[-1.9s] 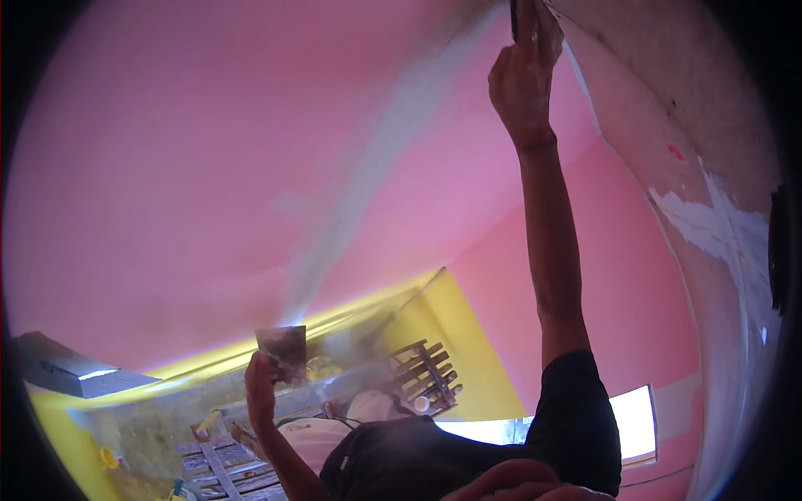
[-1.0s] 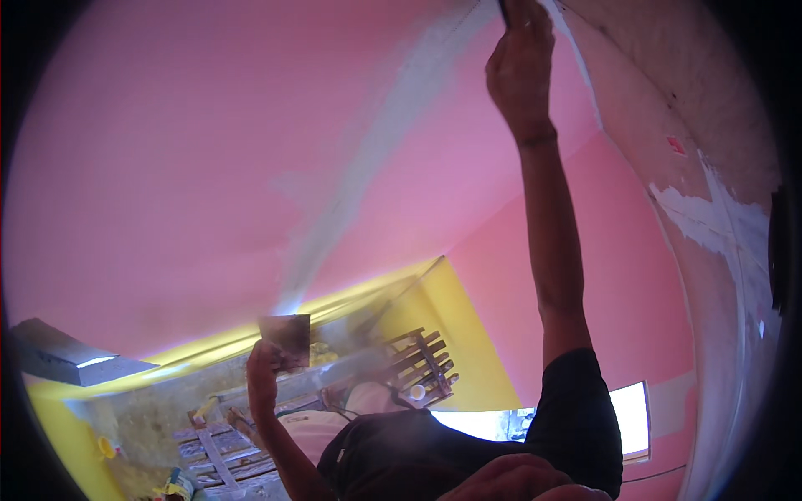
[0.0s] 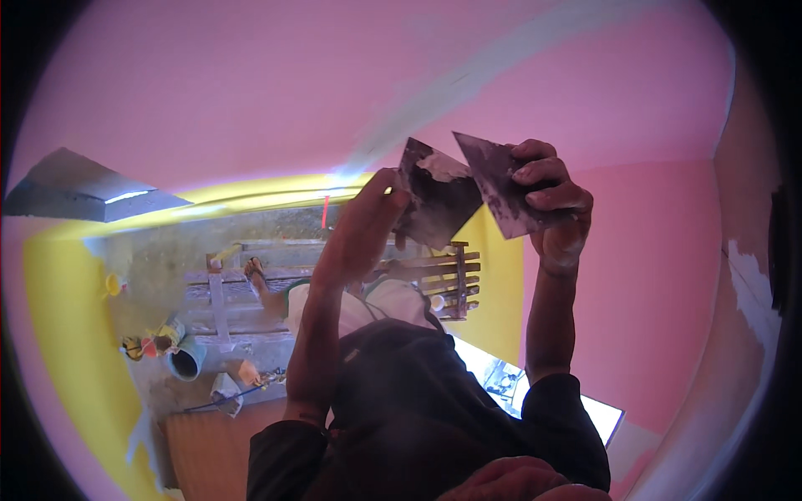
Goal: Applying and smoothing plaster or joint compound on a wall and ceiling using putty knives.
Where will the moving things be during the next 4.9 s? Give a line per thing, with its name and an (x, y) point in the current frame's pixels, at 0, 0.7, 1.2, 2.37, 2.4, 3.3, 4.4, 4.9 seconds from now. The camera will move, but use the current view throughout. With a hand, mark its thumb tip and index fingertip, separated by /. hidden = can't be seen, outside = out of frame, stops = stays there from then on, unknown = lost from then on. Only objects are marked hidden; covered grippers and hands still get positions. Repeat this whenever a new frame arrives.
square metal putty blade: (437, 192) (412, 177) (390, 187) (400, 216) (399, 218) (371, 194) (362, 212) (362, 210)
square metal putty blade: (504, 184) (510, 160) (451, 177) (434, 198) (434, 199) hidden hidden hidden
left hand: (402, 193)/(409, 200) (376, 180)/(379, 182) (363, 181)/(362, 189) (377, 190)/(378, 207) (378, 191)/(380, 209) (343, 169)/(342, 197) (338, 186)/(344, 203) (337, 185)/(343, 204)
right hand: (568, 220)/(529, 197) (524, 173)/(522, 153) (477, 187)/(463, 171) (452, 200)/(445, 189) (450, 202)/(443, 191) unknown

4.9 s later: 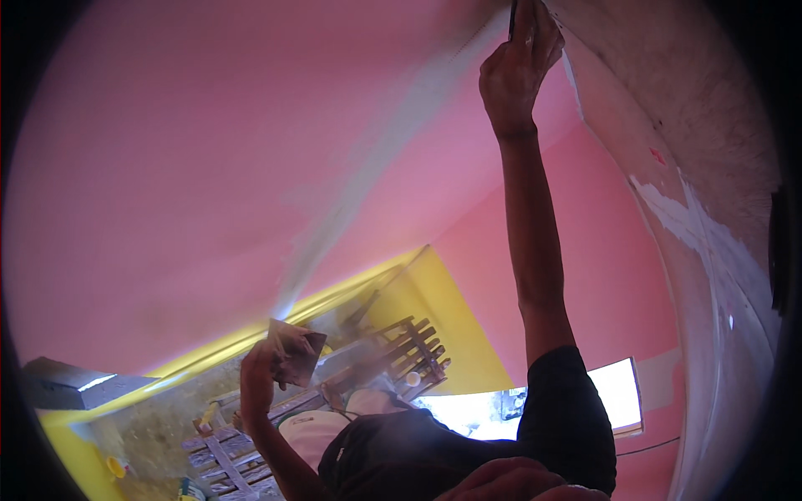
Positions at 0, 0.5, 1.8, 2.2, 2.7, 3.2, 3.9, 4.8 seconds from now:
square metal putty blade: (515, 19) (489, 34) (536, 42) (527, 25) (552, 37) (507, 62) (416, 107) (456, 31)
left hand: (268, 341)/(280, 352) (266, 342)/(278, 351) (272, 340)/(283, 353) (278, 342)/(288, 353) stops
right hand: (516, 36)/outside (502, 53)/(501, 6) (525, 64)/(539, 25) (524, 31)/outside (556, 48)/(551, 19) (514, 72)/(504, 47) (428, 133)/(416, 92) (478, 55)/(457, 19)

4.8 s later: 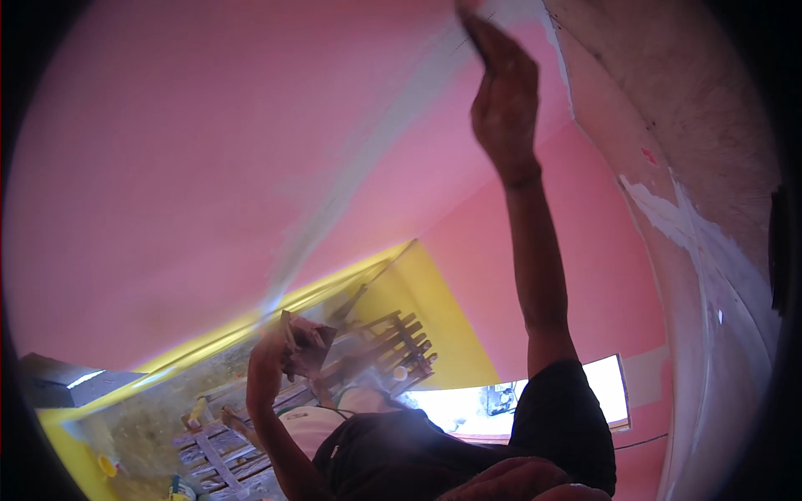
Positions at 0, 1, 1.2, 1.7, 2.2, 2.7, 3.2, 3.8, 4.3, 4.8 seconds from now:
square metal putty blade: (307, 346) (306, 335) (325, 342) (328, 357) (355, 346) (313, 339) (320, 343) (304, 382) (317, 371) (323, 359)
square metal putty blade: (475, 35) (393, 265) (381, 283) (361, 340) (358, 318) (347, 348) (329, 346) (348, 314) (345, 338) (358, 313)
left hand: (279, 332)/(289, 344) (285, 337)/(291, 339) (300, 342)/(304, 336) (314, 349)/(321, 340) (328, 339)/(332, 335) (300, 335)/(300, 343) (322, 356)/(318, 347) (287, 376)/(282, 378) (294, 356)/(299, 359) (300, 347)/(298, 350)
right hand: (494, 60)/(478, 24) (401, 274)/(397, 251) (399, 294)/(391, 273) (384, 347)/(366, 340) (375, 321)/(360, 312) (365, 342)/(353, 335) (345, 342)/(333, 333) (369, 318)/(362, 305) (363, 345)/(353, 335) (376, 326)/(369, 314)

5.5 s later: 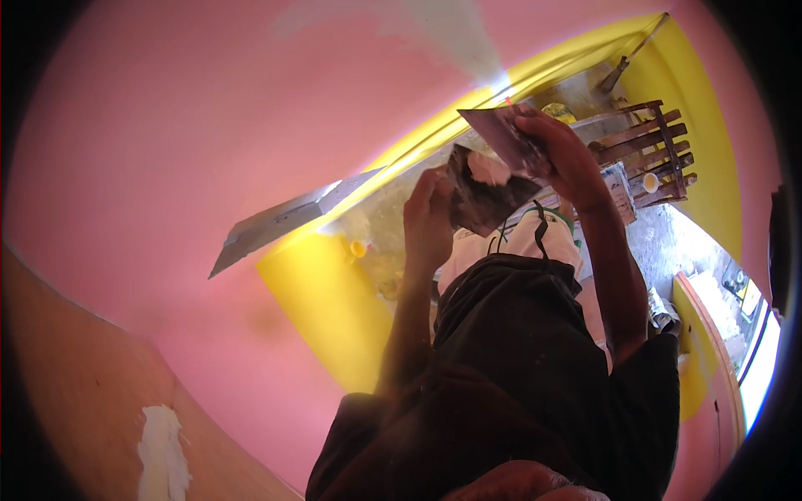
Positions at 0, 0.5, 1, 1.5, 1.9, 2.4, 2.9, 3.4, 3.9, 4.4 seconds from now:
square metal putty blade: (486, 192) (445, 177) (440, 149) (445, 199) (269, 179) (91, 267) (96, 270) stops
square metal putty blade: (504, 138) (562, 135) (526, 146) (468, 159) (457, 142) (451, 42) outside (459, 26) (437, 12) outside
left hand: (447, 176)/(456, 173) (409, 173)/(425, 178) (422, 160)/(423, 158) (433, 190)/(434, 181) (263, 199)/(264, 187) (93, 244)/(95, 213) (99, 248)/(101, 214) (98, 250)/(101, 216) (98, 256)/(99, 217) (101, 269)/(97, 228)
right hand: (527, 118)/(514, 118) (585, 135)/(577, 118) (553, 143)/(541, 124) (492, 152)/(480, 142) (475, 154)/(474, 134) (467, 50)/(459, 37) outside (467, 21)/(466, 21) (439, 8)/(439, 9) outside

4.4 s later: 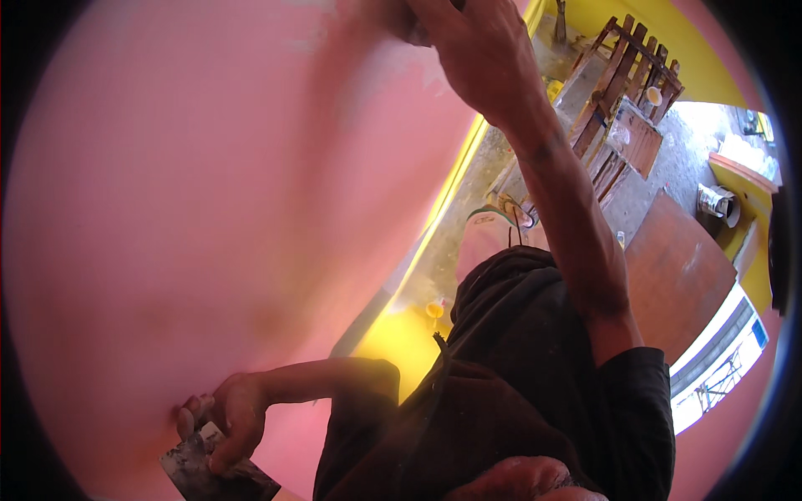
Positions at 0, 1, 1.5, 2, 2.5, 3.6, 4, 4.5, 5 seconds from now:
square metal putty blade: (215, 473) (209, 464) (209, 461) (211, 459) (211, 461) (211, 454) (215, 456) (217, 460) (203, 435)
square metal putty blade: (424, 23) (440, 13) (493, 42) (465, 16) hidden (490, 54) (484, 34) outside (564, 71)
left hand: (220, 468)/(189, 425) (205, 454)/(186, 414) (205, 454)/(183, 415) (210, 456)/(183, 416) (206, 455)/(180, 409) (203, 435)/(188, 396) (207, 437)/(196, 395) (212, 448)/(193, 398) (204, 425)/(179, 373)
right hand: (434, 21)/(429, 25) (442, 15)/(442, 24) (501, 36)/(501, 45) (462, 20)/(458, 13) unknown

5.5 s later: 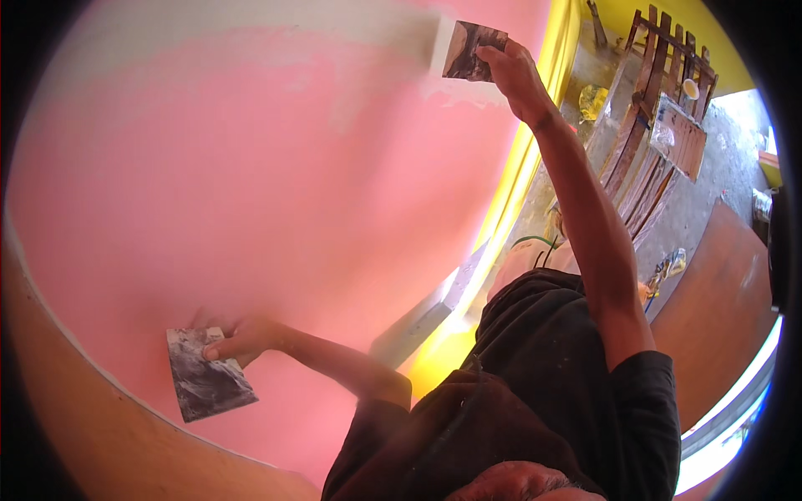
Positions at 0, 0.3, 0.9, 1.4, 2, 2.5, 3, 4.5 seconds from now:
square metal putty blade: (208, 376) (212, 386) (203, 386) (202, 346) (485, 195) (541, 250) (465, 193) (348, 304)
square metal putty blade: (474, 53) (461, 41) (529, 90) (577, 138) (576, 227) (571, 142) (565, 187) (495, 52)
left hand: (208, 358)/(204, 323) (211, 370)/(208, 329) (203, 368)/(199, 334) (223, 323)/(226, 297) (490, 208)/(491, 194) (513, 251)/(501, 219) (439, 210)/(447, 198) (319, 315)/(326, 296)
right hand: (482, 49)/(478, 46) (465, 34)/(458, 36) outside (594, 145)/(587, 128) (615, 234)/(593, 234) (598, 168)/(579, 149) (595, 191)/(579, 168) (528, 54)/(505, 34)

